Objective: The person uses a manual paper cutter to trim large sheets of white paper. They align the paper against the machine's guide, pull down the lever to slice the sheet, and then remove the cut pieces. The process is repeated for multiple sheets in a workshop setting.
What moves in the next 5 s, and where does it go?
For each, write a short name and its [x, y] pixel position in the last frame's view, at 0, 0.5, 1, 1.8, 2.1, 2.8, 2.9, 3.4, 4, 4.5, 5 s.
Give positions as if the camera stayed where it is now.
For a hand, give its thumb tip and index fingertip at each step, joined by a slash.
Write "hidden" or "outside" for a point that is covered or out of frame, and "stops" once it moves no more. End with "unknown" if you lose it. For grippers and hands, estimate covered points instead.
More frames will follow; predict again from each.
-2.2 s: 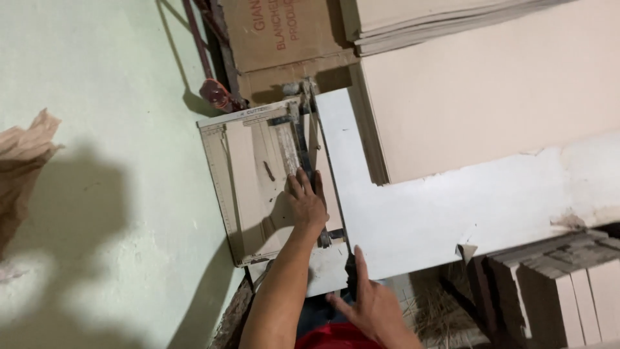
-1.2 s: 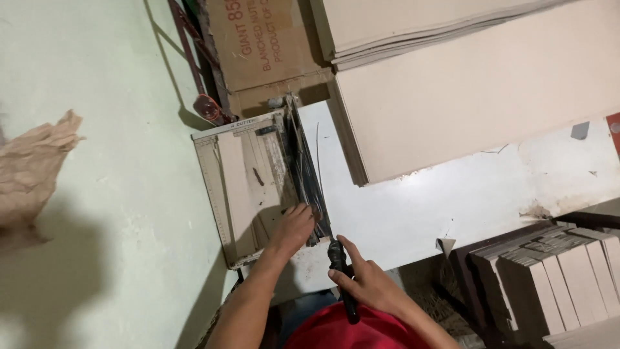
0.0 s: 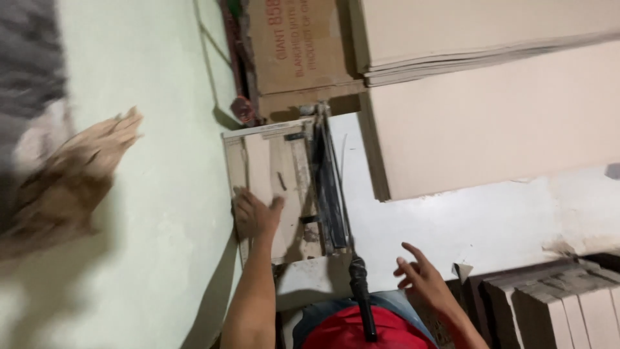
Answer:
large off-white paper sheet: [518, 116] [518, 116] [518, 116] [528, 113] [527, 110] [539, 113] [540, 110] [542, 110] [502, 166] [491, 171] [479, 160]
left hand: [279, 195]/[239, 190] [292, 191]/[258, 178] [406, 187]/[386, 168] [413, 175]/[387, 167] [419, 169]/[398, 165] [387, 102]/[380, 87] [387, 99]/[381, 86] [399, 114]/[389, 108] [307, 195]/[302, 189] [320, 233]/[314, 220] [336, 214]/[324, 176]
right hand: [400, 258]/[401, 243] [442, 187]/[450, 192] [436, 179]/[436, 184] [418, 204]/[437, 185] [418, 205]/[436, 185] [421, 210]/[438, 182] [420, 210]/[438, 182] [424, 205]/[438, 190] [447, 230]/[451, 239] [414, 229]/[415, 239] [405, 222]/[399, 225]

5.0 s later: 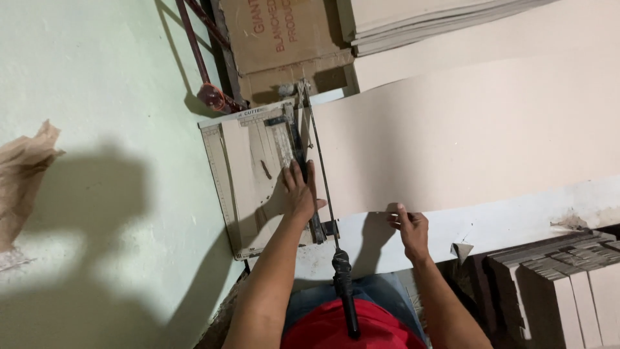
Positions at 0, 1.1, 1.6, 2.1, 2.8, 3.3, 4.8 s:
large off-white paper sheet: [480, 134] [473, 134] [473, 134] [483, 150] [469, 141] [472, 140] [479, 136]
cut paper strip: hidden [315, 169] [264, 183] [242, 180] stops
left hand: [324, 202]/[309, 163] [310, 202]/[308, 162] [302, 232]/[301, 236] [264, 210]/[239, 183] [256, 205]/[236, 188] [322, 213]/[310, 174] [310, 238]/[308, 242]
right hand: [399, 206]/[393, 208] [335, 274]/[346, 243] [395, 214]/[403, 218] [410, 218]/[413, 226] [387, 208]/[383, 214] [378, 207]/[376, 222] [402, 211]/[413, 215]

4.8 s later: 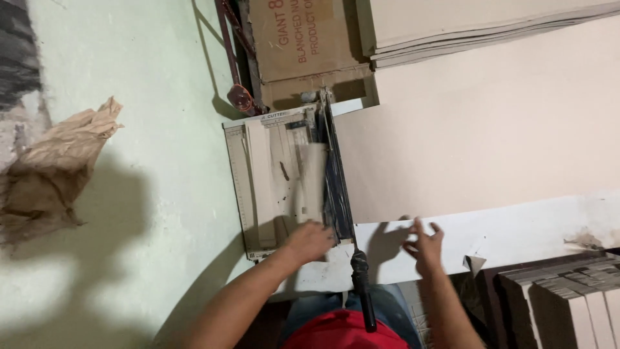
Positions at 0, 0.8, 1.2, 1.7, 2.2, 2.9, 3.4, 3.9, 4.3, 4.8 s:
large off-white paper sheet: [494, 147] [485, 152] [475, 150] [475, 150] [475, 150] [490, 156] [480, 150] stops
cut paper strip: [312, 186] [273, 191] [273, 191] [273, 191] hidden hidden hidden hidden hidden hidden
cut paper strip: hidden hidden hidden [334, 174] [271, 191] [262, 179] stops
left hand: [323, 241]/[321, 246] [339, 214]/[328, 176] [334, 214]/[328, 172] [344, 210]/[337, 197] [275, 227]/[286, 214] [274, 196]/[246, 186] [345, 209]/[328, 173] [334, 210]/[326, 172] [332, 210]/[327, 168] [336, 226]/[332, 234]
right hand: [416, 217]/[427, 223] [398, 215]/[392, 229] [344, 285]/[361, 247] [351, 280]/[369, 242] [390, 247]/[387, 237] [444, 217]/[445, 224] [416, 215]/[414, 223] [380, 245]/[385, 232] [353, 276]/[363, 246] [375, 234]/[370, 226]

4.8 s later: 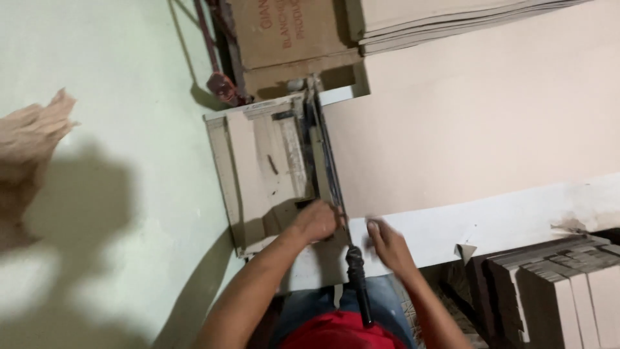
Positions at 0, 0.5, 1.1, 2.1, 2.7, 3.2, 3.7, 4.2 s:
large off-white paper sheet: [480, 138] [480, 138] [477, 158] [465, 147] [474, 144] [474, 144] [478, 160] [469, 150]
cut paper strip: [323, 174] [242, 174] [238, 173] [238, 173] [238, 173] [238, 173] [238, 173] hidden
cut paper strip: hidden hidden hidden hidden [325, 170] [300, 177] [249, 172] [248, 170]
left hand: [327, 220]/[323, 228] [266, 213]/[266, 216] [307, 207]/[308, 190] [327, 207]/[316, 167] [326, 208]/[318, 165] [317, 230]/[314, 234] [269, 198]/[233, 178] [258, 189]/[234, 181]
right hand: [368, 229]/[362, 220] [352, 221]/[349, 214] [401, 219]/[398, 229] [386, 215]/[381, 229] [344, 267]/[350, 240] [388, 226]/[388, 230] [406, 224]/[406, 231] [389, 214]/[385, 224]

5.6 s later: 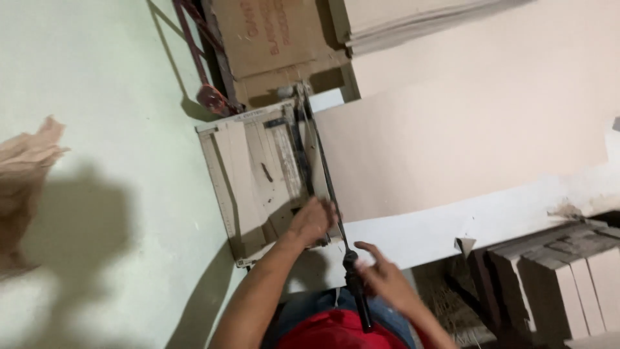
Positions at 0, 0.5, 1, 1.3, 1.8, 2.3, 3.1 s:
paper cutter blade lever with black handle: [345, 240] [346, 236] [346, 236] [346, 236] [342, 222] [347, 237] [347, 237]
large off-white paper sheet: [465, 136] [471, 141] [460, 142] [460, 137] [460, 137] [460, 137] [446, 143]
cut paper strip: [320, 174] [247, 184] [244, 177] [244, 177] [244, 177] [244, 177] hidden
cut paper strip: hidden hidden hidden hidden [321, 168] [319, 175] [249, 176]
left hand: [322, 207]/[327, 206] [258, 229]/[260, 232] [313, 207]/[306, 175] [326, 208]/[313, 170] [322, 208]/[313, 165] [331, 229]/[333, 230] [325, 202]/[311, 164]
right hand: [362, 257]/[359, 242] [421, 208]/[423, 220] [389, 209]/[383, 215] [380, 217]/[376, 224] [346, 266]/[351, 236] [391, 228]/[389, 228] [394, 206]/[390, 213]

